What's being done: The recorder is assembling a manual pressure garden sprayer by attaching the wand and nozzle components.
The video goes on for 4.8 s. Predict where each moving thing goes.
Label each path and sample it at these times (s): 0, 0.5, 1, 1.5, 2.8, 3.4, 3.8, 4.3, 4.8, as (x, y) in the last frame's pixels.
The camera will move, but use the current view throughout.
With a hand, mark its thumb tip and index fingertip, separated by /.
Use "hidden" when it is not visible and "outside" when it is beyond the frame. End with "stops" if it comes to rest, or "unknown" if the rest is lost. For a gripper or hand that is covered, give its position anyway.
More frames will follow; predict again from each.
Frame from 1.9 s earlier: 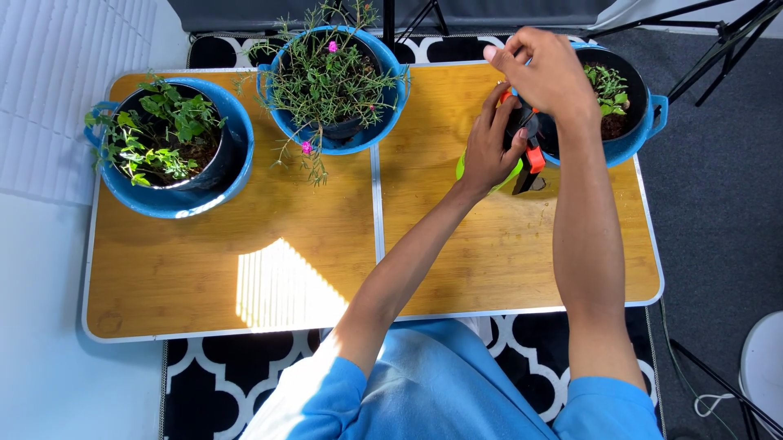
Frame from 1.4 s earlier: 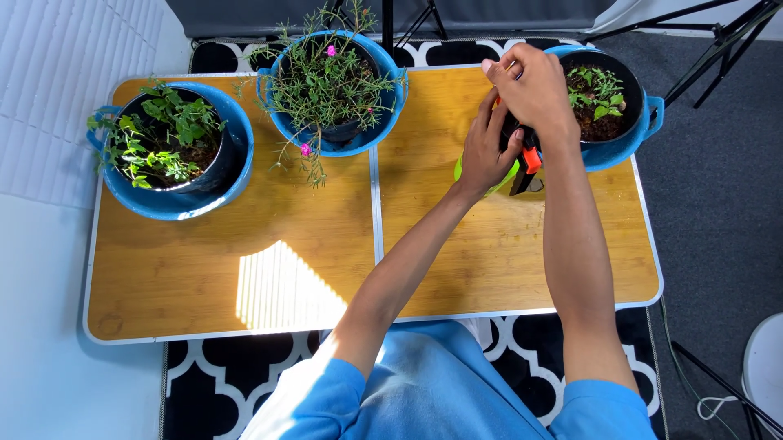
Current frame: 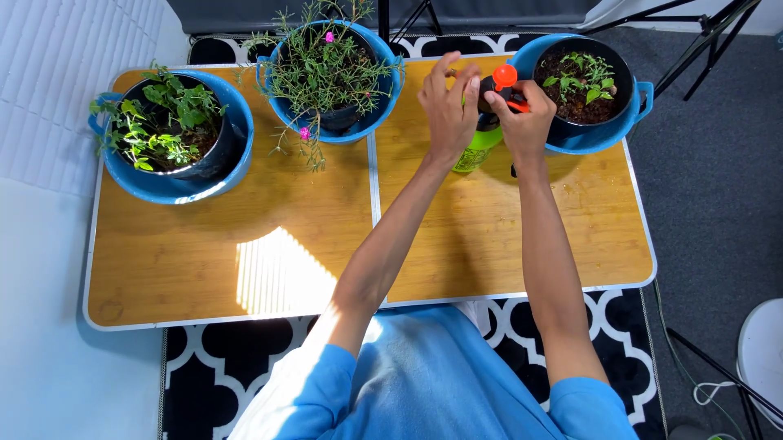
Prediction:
left hand: (478, 82)/(475, 64) (540, 37)/(536, 14) unknown
right hand: (488, 92)/(510, 87) (474, 94)/(500, 81) (470, 94)/(498, 85) (467, 100)/(490, 89) (475, 101)/(497, 89) (476, 102)/(491, 100) (515, 88)/(504, 90) (497, 90)/(503, 88) (498, 95)/(509, 96)

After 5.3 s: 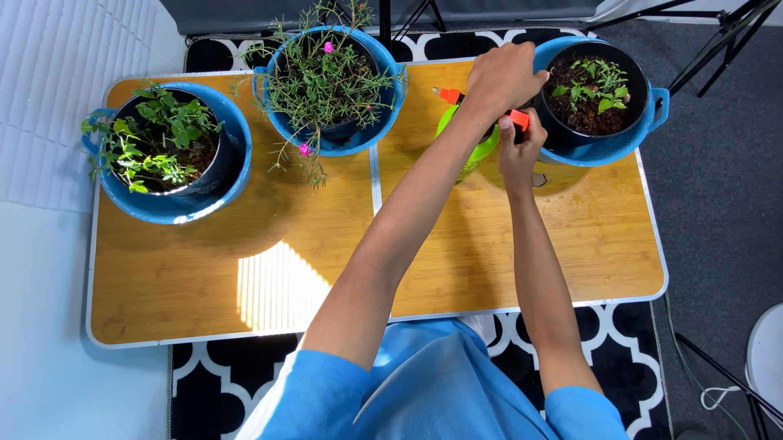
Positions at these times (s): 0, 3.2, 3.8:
green pressure sprayer with black and orange pump head: (477, 130) (468, 142) (460, 146)
right hand: (505, 118)/(508, 123) (478, 136)/(491, 145) (475, 142)/(490, 153)

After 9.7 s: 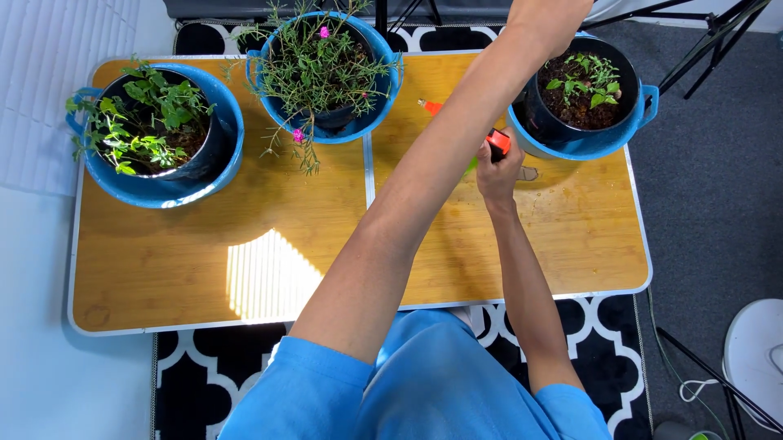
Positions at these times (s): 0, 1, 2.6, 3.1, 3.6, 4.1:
green pressure sprayer with black and orange pump head: (465, 142) (458, 144) (461, 150) (481, 135) (468, 136) (464, 139)
right hand: (477, 142)/(491, 148) (475, 145)/(489, 155) (482, 129)/(497, 138) (493, 129)/(497, 127) (478, 135)/(493, 140) (478, 141)/(491, 145)

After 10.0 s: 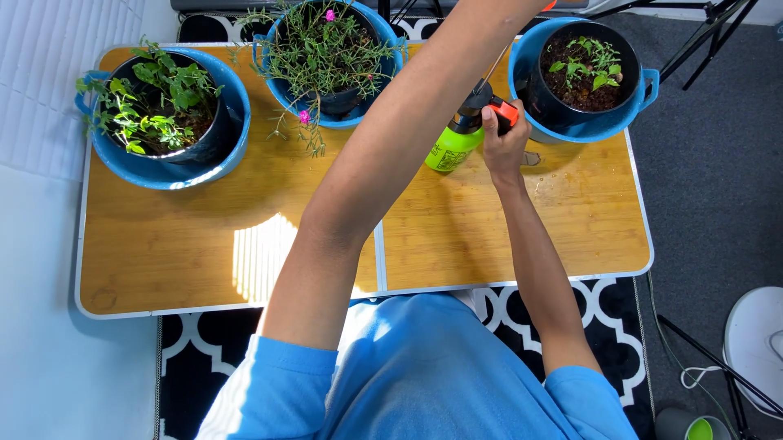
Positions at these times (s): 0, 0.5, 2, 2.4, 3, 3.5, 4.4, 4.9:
green pressure sprayer with black and orange pump head: (461, 130) (461, 124) (481, 113) (481, 108) stops
right hand: (484, 111)/(500, 122) (482, 104)/(499, 115) (475, 52)/(478, 53) (479, 44)/(485, 44) outside (473, 58)/(482, 47) (476, 46)/(481, 47) (476, 46)/(479, 48)

